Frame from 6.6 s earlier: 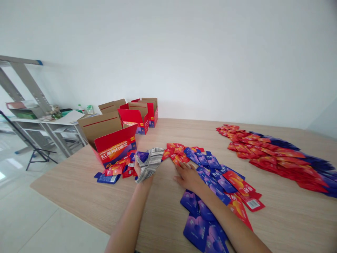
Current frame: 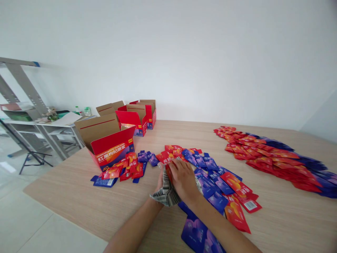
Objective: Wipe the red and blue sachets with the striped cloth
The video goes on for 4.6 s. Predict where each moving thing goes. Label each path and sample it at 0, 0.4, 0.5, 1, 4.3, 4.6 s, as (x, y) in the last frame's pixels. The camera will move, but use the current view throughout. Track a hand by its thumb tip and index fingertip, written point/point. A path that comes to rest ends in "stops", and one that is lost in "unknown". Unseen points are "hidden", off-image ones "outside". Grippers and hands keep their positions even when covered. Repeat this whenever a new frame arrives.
striped cloth: hidden (166, 185) (161, 171) (147, 165) hidden (162, 171)
red sachet: (168, 169) (168, 163) (154, 159) (139, 161) (145, 178) (145, 178)
right hand: (172, 169)/(168, 165) (175, 162)/(171, 157) (177, 160)/(175, 156) (175, 169)/(174, 162) (180, 175)/(179, 168) (182, 179)/(180, 172)

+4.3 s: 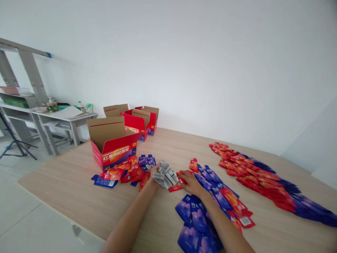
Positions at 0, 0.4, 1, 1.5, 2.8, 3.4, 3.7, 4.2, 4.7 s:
striped cloth: hidden (165, 177) (163, 175) (176, 187) (176, 192) (172, 192) (170, 189) (168, 184) (169, 186)
red sachet: (177, 185) (177, 186) (185, 194) (188, 212) (189, 187) (184, 182) (180, 176) (184, 175) (169, 176)
right hand: (178, 184)/(176, 176) (180, 187)/(177, 180) (186, 177)/(186, 179) (188, 175)/(190, 180) (192, 168)/(191, 171) (190, 170)/(189, 181) (181, 173)/(182, 179) (187, 175)/(184, 175) (170, 184)/(169, 173)

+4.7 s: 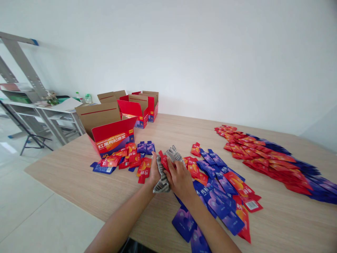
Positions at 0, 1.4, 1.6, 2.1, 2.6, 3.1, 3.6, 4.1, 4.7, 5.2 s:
striped cloth: (165, 172) (163, 172) (167, 177) (168, 182) (162, 171) (164, 175) (159, 165) (164, 172) stops
red sachet: (165, 162) (169, 165) (173, 161) (176, 160) (171, 162) (171, 163) (167, 162) (176, 161) stops
left hand: (156, 152)/(173, 152) (161, 154)/(172, 151) (165, 156)/(175, 154) (168, 158)/(173, 163) (160, 152)/(171, 152) (155, 150)/(173, 151) (147, 148)/(164, 146) (158, 149)/(175, 153) (161, 151)/(174, 152) (155, 149)/(173, 150)
right hand: (166, 170)/(165, 159) (169, 166)/(171, 156) (174, 163)/(175, 155) (177, 161)/(177, 157) (172, 166)/(171, 160) (167, 169)/(169, 159) (171, 169)/(166, 160) (176, 162)/(176, 154) stops

